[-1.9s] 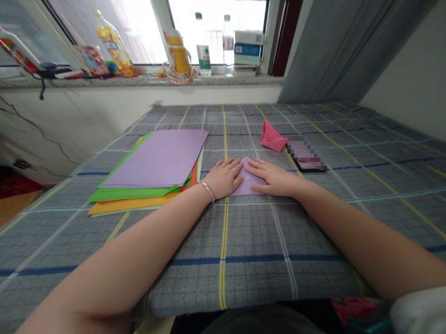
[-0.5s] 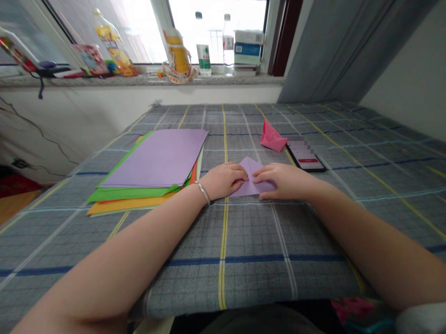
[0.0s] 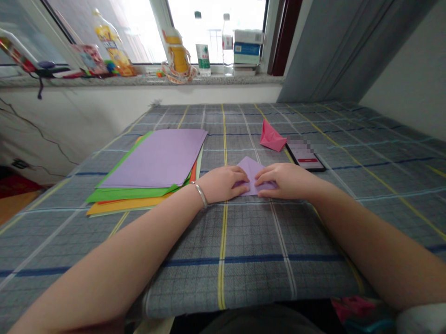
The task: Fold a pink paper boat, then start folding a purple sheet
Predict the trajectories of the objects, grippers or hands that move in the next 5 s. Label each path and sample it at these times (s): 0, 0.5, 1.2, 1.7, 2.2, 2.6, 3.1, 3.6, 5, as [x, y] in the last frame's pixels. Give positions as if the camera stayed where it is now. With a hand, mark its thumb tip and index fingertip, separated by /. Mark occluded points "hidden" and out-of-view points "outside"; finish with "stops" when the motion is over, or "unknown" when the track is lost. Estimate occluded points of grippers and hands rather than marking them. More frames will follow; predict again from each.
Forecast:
left hand: [248, 189]/[250, 184] [254, 193]/[252, 185] [241, 175]/[235, 173] [238, 174]/[237, 170] [254, 192]/[261, 178] [254, 193]/[262, 177] [254, 193]/[261, 172] [254, 191]/[262, 172] [255, 191]/[258, 167]
right hand: [260, 194]/[257, 190] [262, 187]/[258, 189] [255, 174]/[260, 174] [253, 173]/[258, 170] [259, 170]/[263, 169] [279, 172]/[275, 166] [278, 176]/[278, 168] [287, 182]/[293, 180] [259, 171]/[264, 171]

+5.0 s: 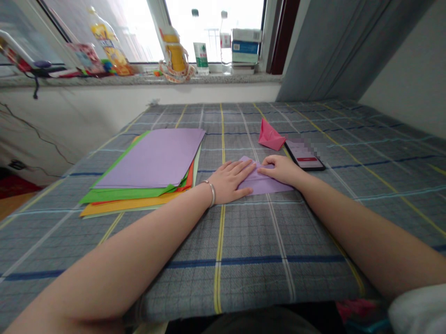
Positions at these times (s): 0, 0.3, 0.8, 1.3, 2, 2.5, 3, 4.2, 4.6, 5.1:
left hand: [253, 191]/[256, 166] [250, 194]/[260, 178] [250, 195]/[260, 179] [246, 191]/[253, 185] [246, 190]/[253, 185] [245, 189]/[251, 184] [244, 189]/[251, 184] [237, 183]/[239, 186] [226, 184]/[226, 189] unknown
right hand: [258, 170]/[262, 170] [259, 170]/[262, 171] [274, 162]/[269, 163] [263, 179]/[254, 183] [275, 178]/[275, 183] [288, 177]/[286, 182] [294, 174]/[297, 178] [254, 176]/[246, 158] [255, 176]/[247, 158] [259, 178]/[251, 156]

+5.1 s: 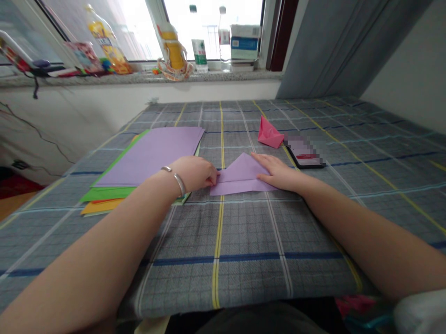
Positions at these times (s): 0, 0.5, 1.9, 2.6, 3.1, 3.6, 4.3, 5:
folded purple paper: [245, 176] [246, 177] [252, 159] [251, 160] [253, 152] [265, 155] [251, 146] [249, 175]
right hand: [257, 176]/[250, 154] [265, 175]/[256, 152] [263, 150]/[267, 151] [256, 163]/[252, 156] [251, 164]/[249, 151] unknown

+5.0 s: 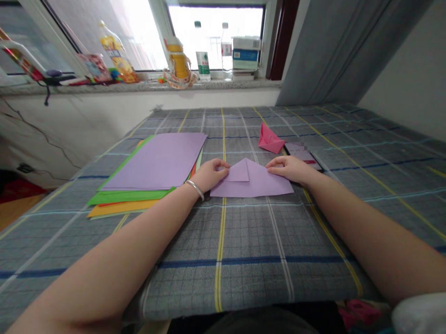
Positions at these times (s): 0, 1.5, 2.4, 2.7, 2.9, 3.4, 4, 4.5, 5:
left hand: [228, 171]/[228, 170] [244, 192]/[246, 187] [236, 177]/[233, 177] [236, 177]/[233, 176] [236, 176]/[235, 173] [234, 177]/[236, 171] [229, 176]/[231, 170] [247, 183]/[252, 172] [246, 182]/[255, 174]
right hand: [268, 171]/[266, 171] [259, 187]/[253, 187] [254, 175]/[254, 174] [253, 175]/[254, 173] [252, 176]/[254, 173] [253, 175]/[257, 174] [254, 175]/[257, 174] [254, 174]/[257, 174] [273, 178]/[271, 173]

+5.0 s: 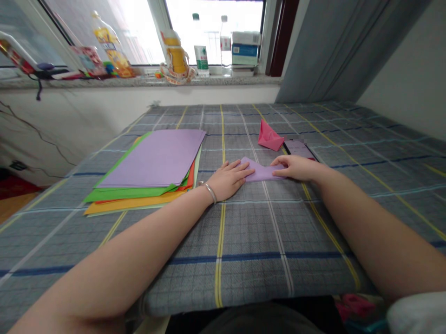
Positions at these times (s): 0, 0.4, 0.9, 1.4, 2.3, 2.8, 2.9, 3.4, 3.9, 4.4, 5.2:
folded purple paper: [254, 172] [254, 172] [253, 171] [253, 170] [252, 171] [249, 171] [249, 171] [248, 171] [248, 171] [248, 171] [247, 164]
left hand: [245, 179]/[255, 171] [245, 178]/[255, 171] [247, 178]/[254, 170] [250, 178]/[253, 168] [244, 181]/[249, 168] [233, 181]/[239, 164] [231, 181]/[237, 164] [222, 183]/[230, 166] [213, 182]/[227, 168] [218, 184]/[239, 170] [246, 176]/[246, 173]
right hand: [272, 175]/[271, 170] [278, 176]/[277, 171] [264, 176]/[268, 168] [252, 178]/[254, 166] [263, 180]/[263, 168] [271, 181]/[273, 169] [272, 181]/[275, 170] [277, 180]/[282, 172] unknown

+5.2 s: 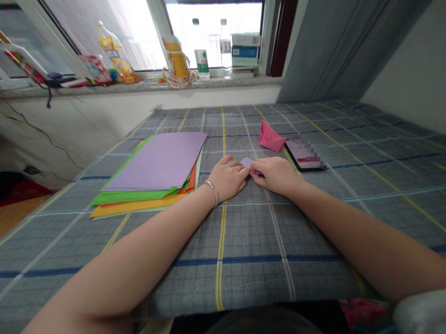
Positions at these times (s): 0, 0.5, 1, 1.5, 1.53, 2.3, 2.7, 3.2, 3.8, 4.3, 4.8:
folded purple paper: [247, 165] [247, 165] [252, 160] [251, 163] [251, 164] [249, 165] [251, 157] [253, 149] [247, 163] [255, 167] [262, 173]
left hand: [246, 178]/[247, 175] [246, 170]/[244, 173] [236, 161]/[235, 163] [239, 165]/[239, 165] [241, 166]/[241, 166] [240, 166]/[238, 169] [229, 160]/[227, 165] [220, 157]/[217, 160] [229, 170]/[226, 156] [232, 173]/[234, 173] [239, 180]/[245, 180]
right hand: [254, 174]/[255, 174] [255, 170]/[254, 172] [273, 162]/[272, 162] [261, 165]/[261, 159] [258, 166]/[259, 163] [259, 167]/[258, 168] [273, 158]/[269, 159] [280, 153]/[278, 154] [265, 176]/[265, 165] [277, 163]/[274, 163] [280, 162]/[278, 165]

